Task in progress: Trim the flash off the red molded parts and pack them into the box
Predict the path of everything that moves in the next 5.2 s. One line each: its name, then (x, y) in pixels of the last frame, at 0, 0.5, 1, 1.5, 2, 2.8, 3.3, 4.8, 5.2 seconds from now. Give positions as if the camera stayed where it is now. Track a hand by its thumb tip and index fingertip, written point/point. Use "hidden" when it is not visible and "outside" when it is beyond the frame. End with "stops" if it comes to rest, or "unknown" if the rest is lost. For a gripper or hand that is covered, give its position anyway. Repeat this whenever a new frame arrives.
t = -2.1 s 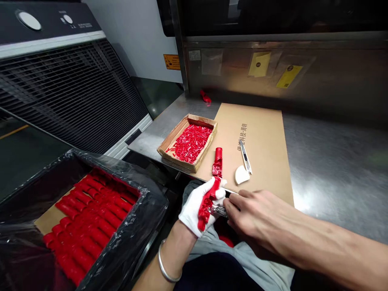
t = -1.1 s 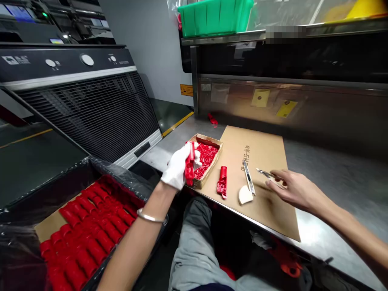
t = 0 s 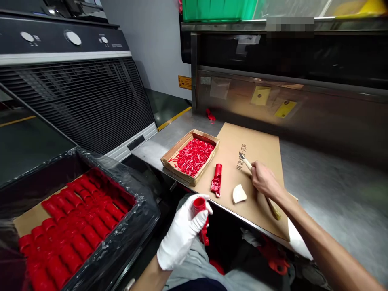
red molded plastic part: (202, 218) (213, 220) (216, 226) (215, 225) (214, 221) (214, 220) (223, 231) (212, 220) (211, 219)
slim utility knife: (247, 163) (255, 218) (246, 220) (244, 220) (243, 219) (253, 222) (254, 225) (246, 222) (239, 226)
left hand: (208, 208)/(209, 199) (220, 226)/(218, 211) (215, 231)/(222, 218) (214, 229)/(222, 218) (215, 226)/(220, 214) (220, 223)/(217, 211) (223, 236)/(225, 224) (218, 223)/(209, 215) (212, 218)/(208, 217)
right hand: (248, 168)/(250, 171) (261, 232)/(252, 229) (249, 233)/(241, 217) (246, 233)/(239, 217) (245, 232)/(238, 218) (235, 225)/(242, 241) (237, 229)/(240, 240) (241, 232)/(236, 220) (238, 236)/(235, 240)

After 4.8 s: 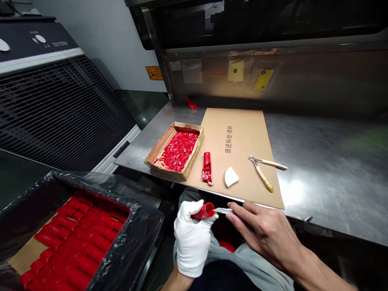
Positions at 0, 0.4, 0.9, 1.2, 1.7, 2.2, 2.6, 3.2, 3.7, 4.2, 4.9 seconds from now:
red molded plastic part: (205, 211) (203, 211) (214, 215) (221, 222) (196, 200) (213, 161) (207, 170) stops
red molded plastic part: (207, 168) (207, 168) (207, 168) (207, 168) (207, 169) (254, 185) (247, 210) (222, 213) (221, 213) stops
slim utility knife: (226, 211) (221, 216) (230, 208) (240, 212) (210, 151) (277, 164) (268, 204) (245, 210) (242, 211) (238, 210) (234, 209)
left hand: (212, 213)/(202, 206) (204, 209)/(199, 209) (212, 219)/(212, 210) (224, 228)/(222, 213) (201, 200)/(195, 189) (215, 164)/(208, 164) (262, 229)/(245, 201) (221, 219)/(224, 206) (219, 216)/(223, 205) (219, 214)/(217, 204) (218, 213)/(218, 209)
right hand: (233, 216)/(228, 205) (230, 221)/(229, 225) (218, 214)/(231, 227) (231, 221)/(238, 234) (204, 154)/(211, 157) (255, 174)/(258, 171) (250, 215)/(249, 203) (258, 214)/(247, 201) (252, 216)/(243, 203) (248, 215)/(239, 205) (228, 211)/(235, 223)

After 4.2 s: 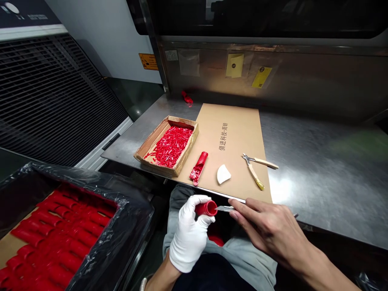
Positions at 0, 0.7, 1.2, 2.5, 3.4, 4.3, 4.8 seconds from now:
red molded plastic part: (207, 209) (208, 210) (207, 213) (200, 207) (198, 205) (202, 207) (202, 208)
slim utility knife: (228, 209) (224, 207) (244, 191) (222, 207) (224, 210) (238, 207) (236, 214)
left hand: (208, 212)/(207, 202) (208, 211)/(208, 207) (214, 217)/(212, 205) (209, 210)/(202, 202) (209, 208)/(199, 200) (210, 209)/(204, 202) (210, 211)/(206, 201)
right hand: (237, 213)/(229, 203) (218, 209)/(224, 221) (234, 196)/(245, 206) (227, 212)/(228, 211) (220, 214)/(231, 226) (218, 210)/(219, 217) (214, 215)/(213, 219)

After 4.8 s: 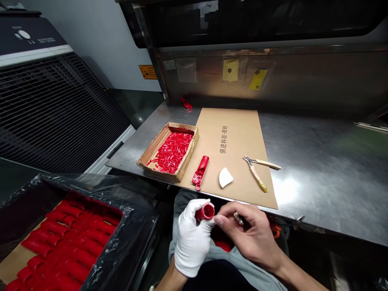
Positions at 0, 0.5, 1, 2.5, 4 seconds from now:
red molded plastic part: (205, 213) (208, 215) (209, 217) (213, 227) (210, 226)
slim utility knife: (238, 218) (231, 231) (235, 232) (244, 271) (235, 209)
left hand: (213, 215)/(209, 206) (213, 218)/(212, 209) (216, 219)/(213, 211) (214, 221)/(222, 224) (217, 217)/(216, 213)
right hand: (216, 220)/(216, 223) (213, 225)/(205, 220) (213, 227)/(210, 227) (215, 248)/(204, 243) (221, 200)/(220, 208)

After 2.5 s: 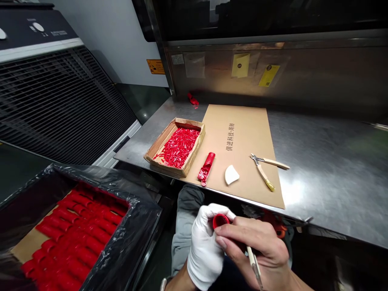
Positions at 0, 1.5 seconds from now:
slim utility knife: (254, 265) (243, 205)
left hand: (222, 215)/(229, 220) (223, 213)/(222, 209)
right hand: (223, 241)/(214, 235) (229, 196)/(228, 203)

